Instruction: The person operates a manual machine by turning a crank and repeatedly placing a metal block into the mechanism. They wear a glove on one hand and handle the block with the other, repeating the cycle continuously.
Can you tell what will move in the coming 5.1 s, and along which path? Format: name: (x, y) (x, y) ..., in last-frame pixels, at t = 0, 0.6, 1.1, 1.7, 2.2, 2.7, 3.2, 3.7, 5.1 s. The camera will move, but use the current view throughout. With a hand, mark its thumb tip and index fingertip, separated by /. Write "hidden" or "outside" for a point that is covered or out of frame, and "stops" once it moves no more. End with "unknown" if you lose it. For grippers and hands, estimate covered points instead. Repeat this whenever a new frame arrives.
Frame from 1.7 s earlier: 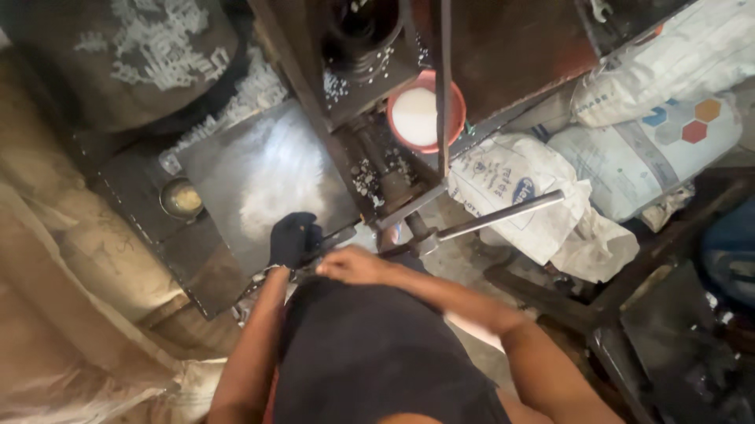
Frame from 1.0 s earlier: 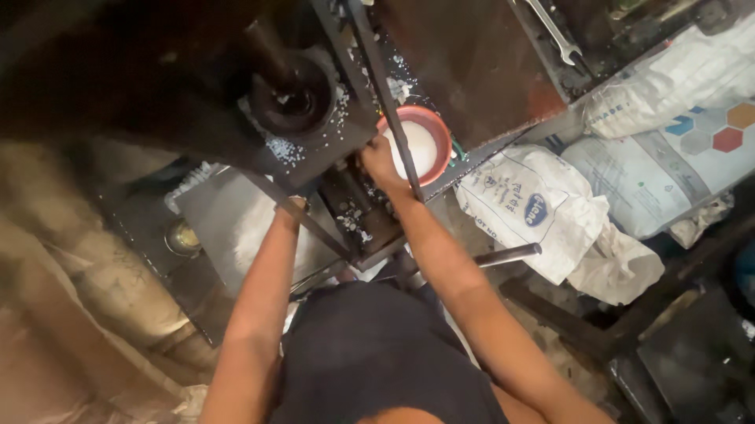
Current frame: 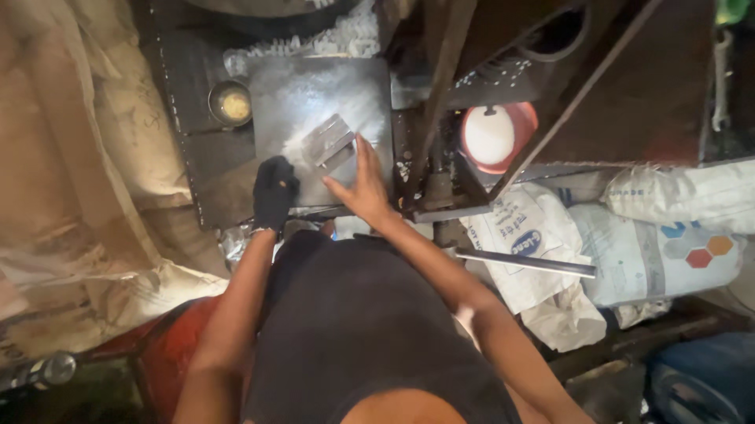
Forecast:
metal mold block: (328, 141) (327, 140) (327, 140) (334, 133) (323, 146) (365, 156) (319, 145) (319, 144) (306, 147)
left hand: (295, 173)/(284, 160) (343, 202)/(332, 174) (395, 117)/(393, 103) (345, 143)/(342, 113) (327, 139)/(329, 122) (369, 172)/(374, 133) (318, 157)/(314, 105) (302, 119)/(302, 108) (309, 164)/(293, 153)
right hand: (326, 178)/(359, 133) (335, 196)/(362, 147) (462, 173)/(465, 169) (456, 171)/(459, 166) (453, 168)/(456, 164) (460, 170)/(463, 166) (418, 189)/(419, 181) (326, 151)/(327, 153) (313, 134)/(305, 122)

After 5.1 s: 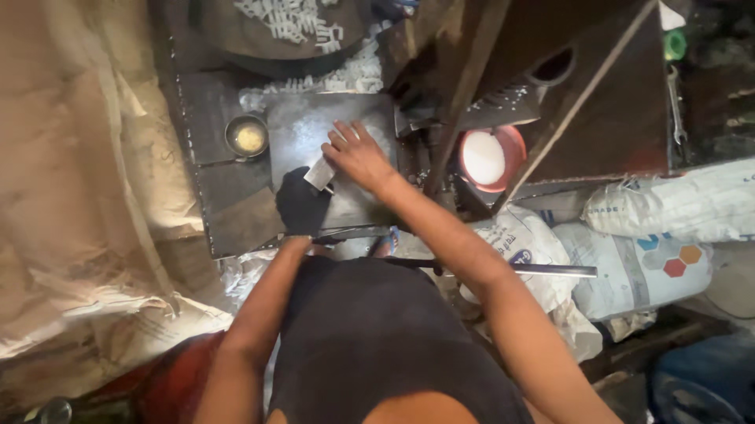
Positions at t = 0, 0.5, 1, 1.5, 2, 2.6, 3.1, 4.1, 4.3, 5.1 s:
metal mold block: (321, 173) (321, 171) (321, 171) (321, 171) (342, 169) (403, 126) (429, 120) (422, 127) stops
steel crank bar: (440, 266) (440, 266) (440, 266) (440, 266) (440, 266) (440, 266) (440, 266) (471, 277) (456, 277) (451, 280)
left hand: (329, 186)/(314, 176) (402, 179)/(394, 170) (412, 159)/(411, 146) (322, 202)/(314, 190) (350, 192)/(329, 159) (400, 152)/(391, 118) (426, 136)/(410, 112) (365, 178)/(367, 176) (352, 218)/(355, 221) (353, 285)/(342, 271)
right hand: (335, 159)/(329, 148) (476, 197)/(478, 194) (469, 201)/(470, 197) (356, 189)/(380, 161) (357, 188)/(364, 170) (471, 197)/(474, 194) (470, 197)/(472, 194) (505, 271)/(510, 264) (497, 263)/(496, 259) (614, 265)/(599, 260)

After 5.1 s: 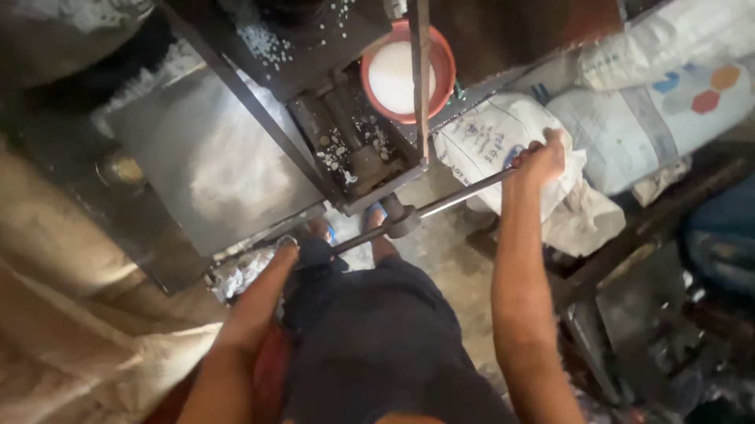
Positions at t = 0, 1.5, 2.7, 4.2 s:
steel crank bar: (402, 219) (407, 212) (407, 212) (378, 207)
left hand: (319, 258)/(304, 248) (325, 143)/(331, 132) (327, 143)/(333, 136) (312, 253)/(304, 252)
right hand: (562, 136)/(547, 135) outside outside outside

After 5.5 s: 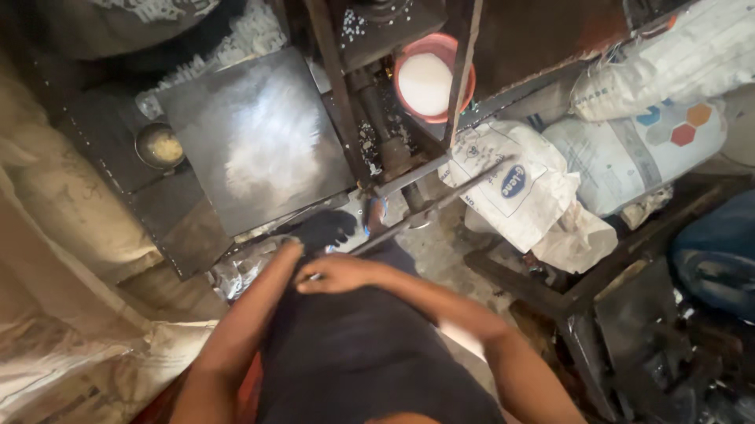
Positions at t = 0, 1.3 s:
left hand: (345, 230)/(354, 226) (312, 109)/(297, 99)
right hand: (305, 291)/(300, 286) (362, 79)/(358, 83)

